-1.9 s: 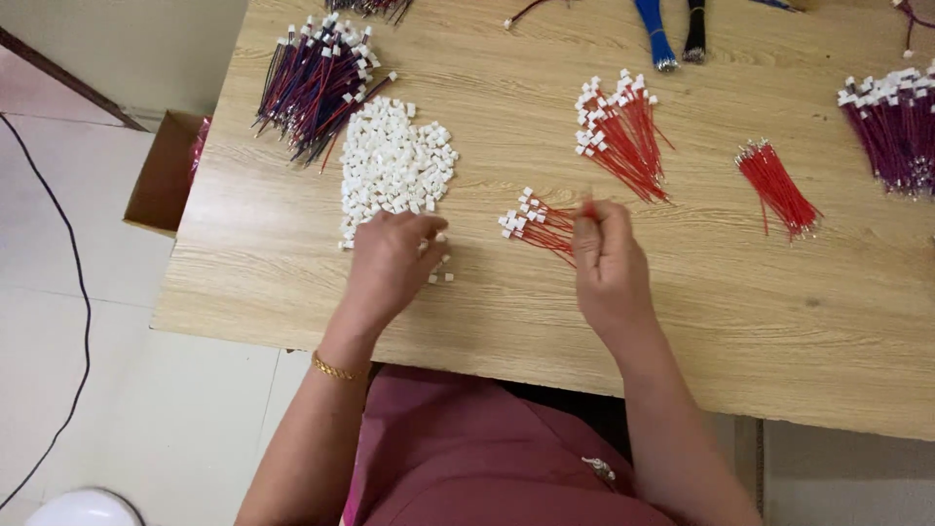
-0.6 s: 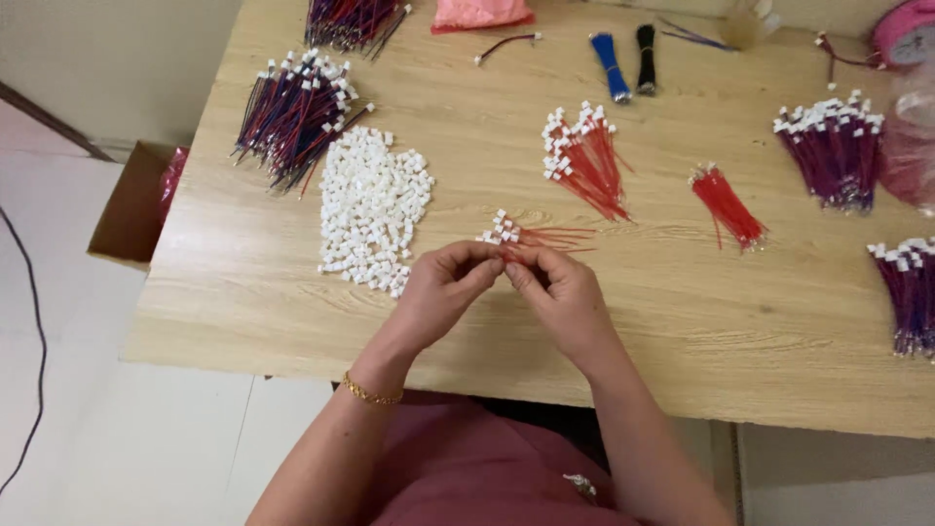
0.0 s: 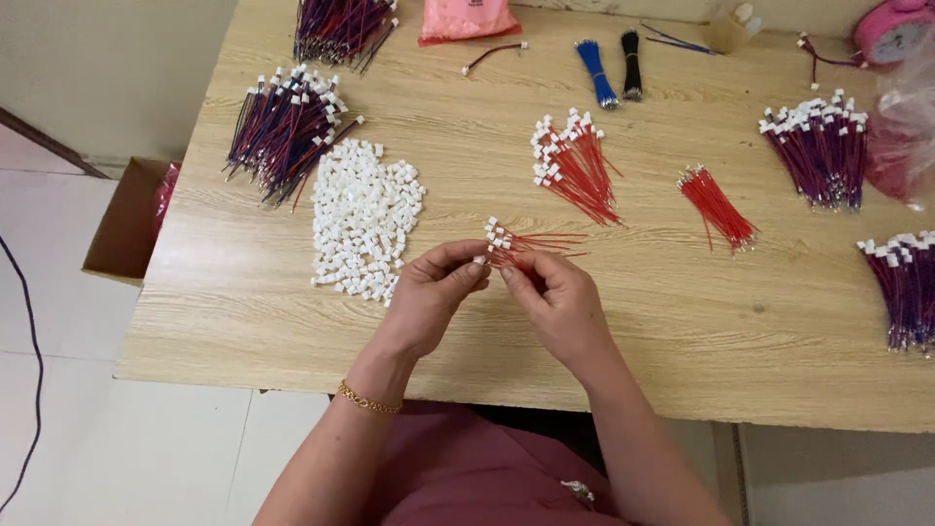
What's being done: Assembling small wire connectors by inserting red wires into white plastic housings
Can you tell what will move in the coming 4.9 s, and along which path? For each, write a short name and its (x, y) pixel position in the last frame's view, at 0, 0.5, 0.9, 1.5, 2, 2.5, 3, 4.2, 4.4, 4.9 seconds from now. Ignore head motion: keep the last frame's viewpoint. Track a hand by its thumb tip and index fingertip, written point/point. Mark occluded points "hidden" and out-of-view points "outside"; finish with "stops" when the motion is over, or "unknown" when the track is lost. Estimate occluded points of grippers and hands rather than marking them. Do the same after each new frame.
white plastic housing: hidden hidden hidden hidden (442, 283) (491, 267) (492, 274) (488, 272) (489, 275) hidden
red wire: (500, 264) (502, 270) (499, 267) (521, 242) hidden hidden hidden hidden hidden hidden
red wire: hidden hidden hidden hidden (521, 255) (508, 267) (505, 270) (505, 269) (504, 270) (505, 263)
left hand: (478, 266)/(483, 246) (486, 276)/(489, 255) (488, 275)/(493, 258) (414, 284)/(421, 257) (442, 289)/(442, 282) (498, 277)/(496, 261) (490, 273)/(491, 262) (493, 281)/(494, 260) (491, 284)/(493, 263) (495, 270)/(504, 258)
right hand: (504, 269)/(503, 266) (500, 273)/(507, 277) (494, 270)/(497, 266) (529, 234)/(527, 234) (518, 262)/(515, 261) (507, 276)/(502, 276) (505, 274)/(501, 268) (504, 276)/(506, 278) (502, 277)/(507, 281) (513, 258)/(512, 262)

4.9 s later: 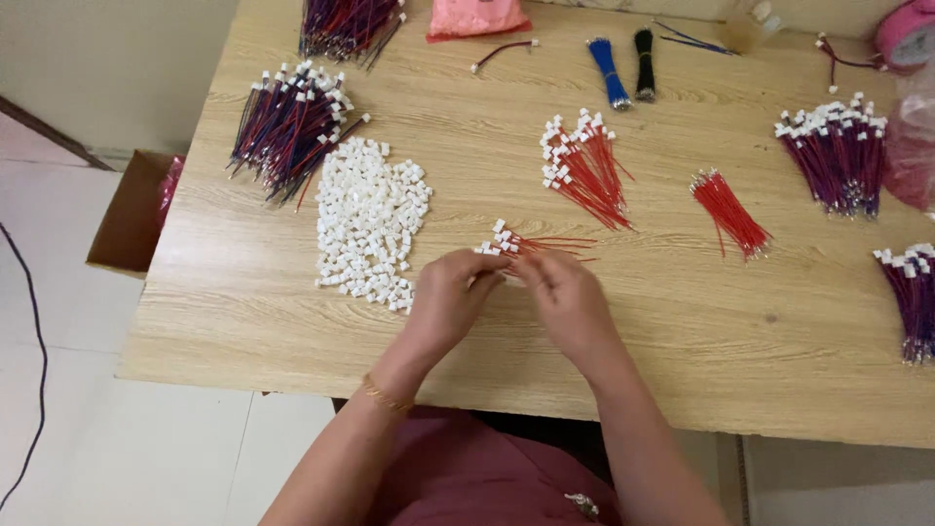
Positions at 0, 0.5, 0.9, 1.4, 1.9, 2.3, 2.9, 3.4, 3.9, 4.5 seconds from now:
red wire: hidden (545, 253) (518, 274) (512, 277) (511, 270) (509, 272) (516, 273) (512, 274) (513, 258) hidden
left hand: (501, 274)/(510, 262) (410, 290)/(405, 258) (428, 287)/(426, 287) (495, 279)/(498, 264) (481, 264)/(497, 254) (483, 266)/(494, 256) (487, 271)/(501, 259) (488, 272)/(496, 264) (484, 269)/(488, 251) (417, 308)/(411, 272)
right hand: (520, 263)/(519, 267) (551, 259)/(546, 253) (520, 281)/(517, 275) (511, 286)/(509, 281) (513, 276)/(511, 273) (512, 280)/(513, 277) (517, 281)/(517, 278) (514, 277)/(520, 280) (510, 270)/(510, 266) (535, 263)/(540, 253)

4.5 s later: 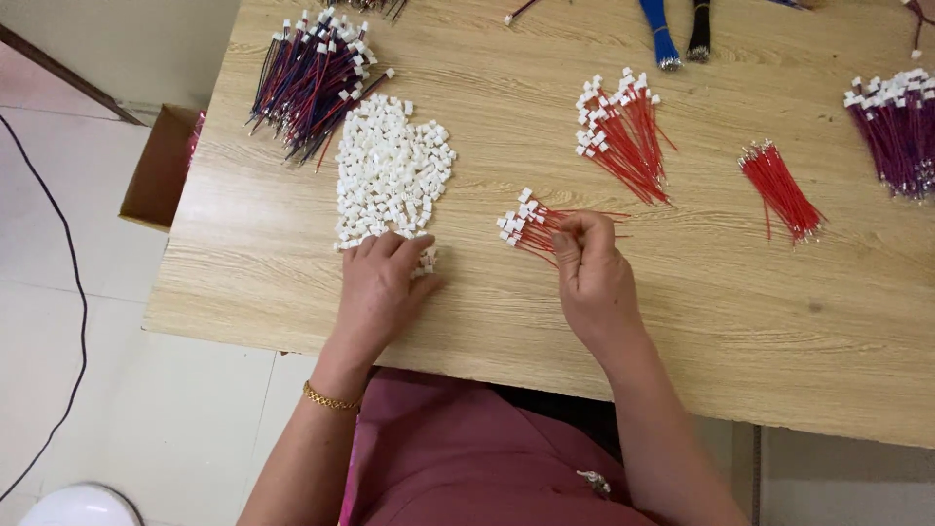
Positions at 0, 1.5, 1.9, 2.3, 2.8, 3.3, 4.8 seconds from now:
white plastic housing: hidden (522, 251) (510, 247) (514, 253) (507, 264) hidden hidden
red wire: (561, 229) (537, 249) (530, 247) (532, 249) (519, 262) hidden hidden
red wire: hidden hidden hidden hidden hidden (550, 226) (524, 255)
left hand: (436, 278)/(430, 240) (518, 253)/(524, 242) (513, 252)/(514, 231) (519, 260)/(520, 237) (509, 264)/(520, 251) (438, 263)/(429, 241) (502, 254)/(515, 237)
right hand: (562, 237)/(568, 227) (532, 258)/(532, 254) (529, 251)/(529, 254) (530, 262)/(535, 259) (519, 268)/(522, 265) (552, 229)/(547, 223) (524, 263)/(525, 260)

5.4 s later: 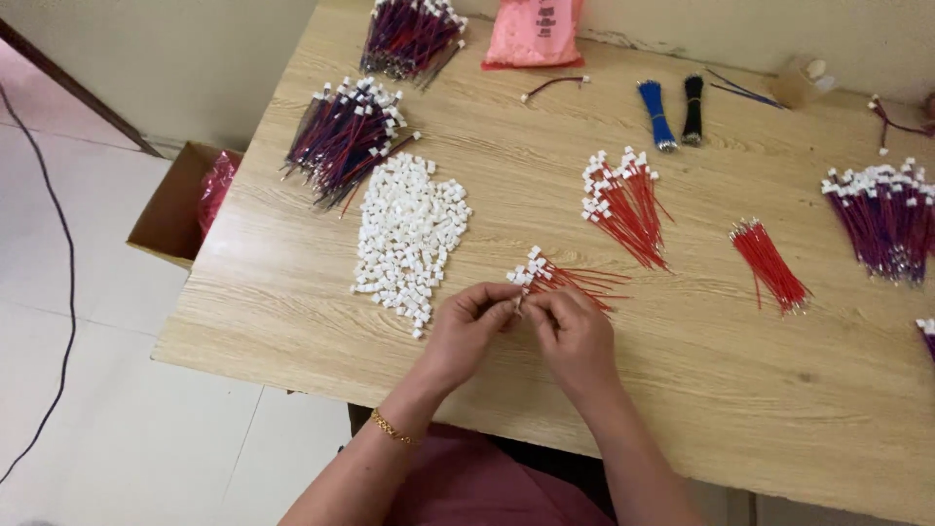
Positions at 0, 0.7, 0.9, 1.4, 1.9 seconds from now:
small bunch of red wires with white housings: (560, 279) (597, 199) (616, 211) stops
few red wires with metal tips: hidden hidden hidden (764, 244) (790, 237)
left hand: (515, 305)/(521, 290) (446, 330)/(457, 315) (482, 337)/(498, 323) (524, 340)/(539, 329) (521, 347)/(538, 337)
right hand: (529, 307)/(528, 303) (576, 214)/(582, 200) (672, 224)/(686, 200) (750, 262)/(758, 267) (800, 256)/(804, 256)

